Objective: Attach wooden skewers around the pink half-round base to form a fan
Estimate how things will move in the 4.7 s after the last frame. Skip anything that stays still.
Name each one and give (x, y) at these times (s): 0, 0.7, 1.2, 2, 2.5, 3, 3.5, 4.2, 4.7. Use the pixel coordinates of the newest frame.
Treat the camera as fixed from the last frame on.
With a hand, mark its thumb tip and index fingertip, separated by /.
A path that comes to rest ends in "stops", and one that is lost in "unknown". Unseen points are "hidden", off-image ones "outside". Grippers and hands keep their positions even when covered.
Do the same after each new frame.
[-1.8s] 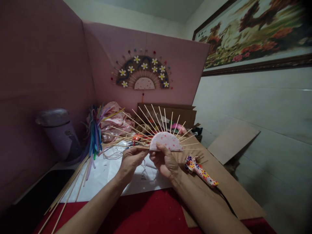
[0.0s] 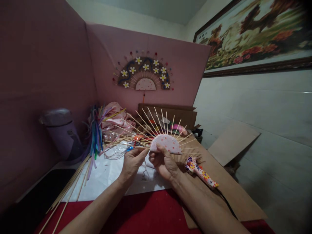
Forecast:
left hand: (149, 149)/(150, 150) (146, 150)/(147, 149) (144, 150)/(145, 149) (118, 134)/(115, 139) (117, 133)/(113, 138) (115, 131)/(110, 138) unknown
right hand: (157, 145)/(157, 146) (155, 146)/(152, 149) (154, 147)/(151, 150) (159, 143)/(159, 144) (159, 143)/(159, 144) (161, 142)/(160, 143) (161, 143)/(159, 145) (156, 147)/(153, 148) (155, 149)/(150, 150)

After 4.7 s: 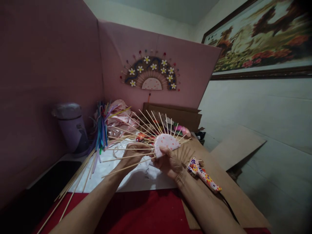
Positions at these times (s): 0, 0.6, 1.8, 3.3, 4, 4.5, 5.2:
pink half-round fan base with wooden skewers: (166, 144) (165, 143) (174, 140) (163, 145) (159, 149) (162, 146) (168, 142)
left hand: (152, 151)/(153, 151) (148, 147)/(148, 147) (122, 131)/(124, 133) (129, 136)/(129, 137) (135, 139)/(134, 140) (134, 138)/(133, 140) (124, 133)/(124, 132)
right hand: (159, 148)/(154, 149) (157, 148)/(155, 149) (165, 142)/(165, 142) (159, 152)/(154, 148) (155, 159)/(149, 159) (157, 154)/(152, 152) (161, 148)/(156, 147)

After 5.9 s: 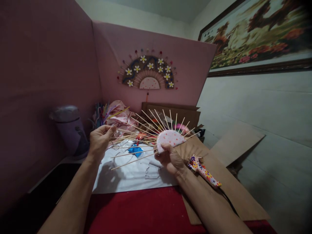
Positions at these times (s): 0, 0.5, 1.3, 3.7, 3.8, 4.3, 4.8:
pink half-round fan base with wooden skewers: (170, 139) (172, 139) (172, 139) (162, 144) (162, 144) stops
left hand: (117, 128)/(115, 131) (119, 129)/(116, 131) (118, 128)/(116, 130) (153, 146)/(156, 138) (152, 147)/(155, 139) (152, 148)/(150, 149) (151, 149)/(150, 149)
right hand: (162, 145)/(161, 144) (162, 144)/(162, 143) (163, 144)/(163, 142) (158, 153)/(153, 151) (158, 153)/(152, 150) (157, 154)/(151, 152) (157, 156)/(150, 154)

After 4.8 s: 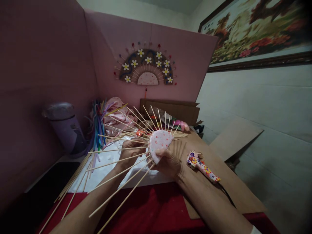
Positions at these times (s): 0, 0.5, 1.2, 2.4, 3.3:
left hand: (150, 146)/(148, 146) (149, 144)/(150, 145) (150, 147)/(152, 147) (141, 142)/(144, 142) (136, 137)/(136, 136)
right hand: (156, 152)/(149, 151) (157, 144)/(152, 145) (156, 146)/(153, 146) unknown

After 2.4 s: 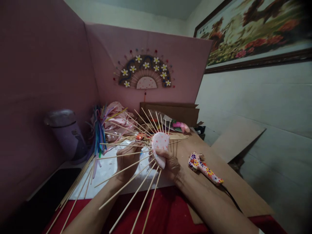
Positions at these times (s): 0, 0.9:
left hand: (141, 146)/(144, 145) (136, 141)/(137, 140)

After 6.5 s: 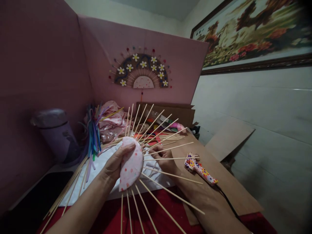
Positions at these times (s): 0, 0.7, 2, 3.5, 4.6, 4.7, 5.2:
pink half-round fan base with wooden skewers: (132, 162) (130, 163) (126, 160) (127, 161) (123, 158) (123, 157) (121, 156)
left hand: (135, 148)/(136, 147) (134, 151)/(134, 149) (131, 148)/(131, 146) (127, 142)/(128, 142) (124, 141)/(125, 140) (124, 141)/(125, 141) (121, 140)/(122, 139)

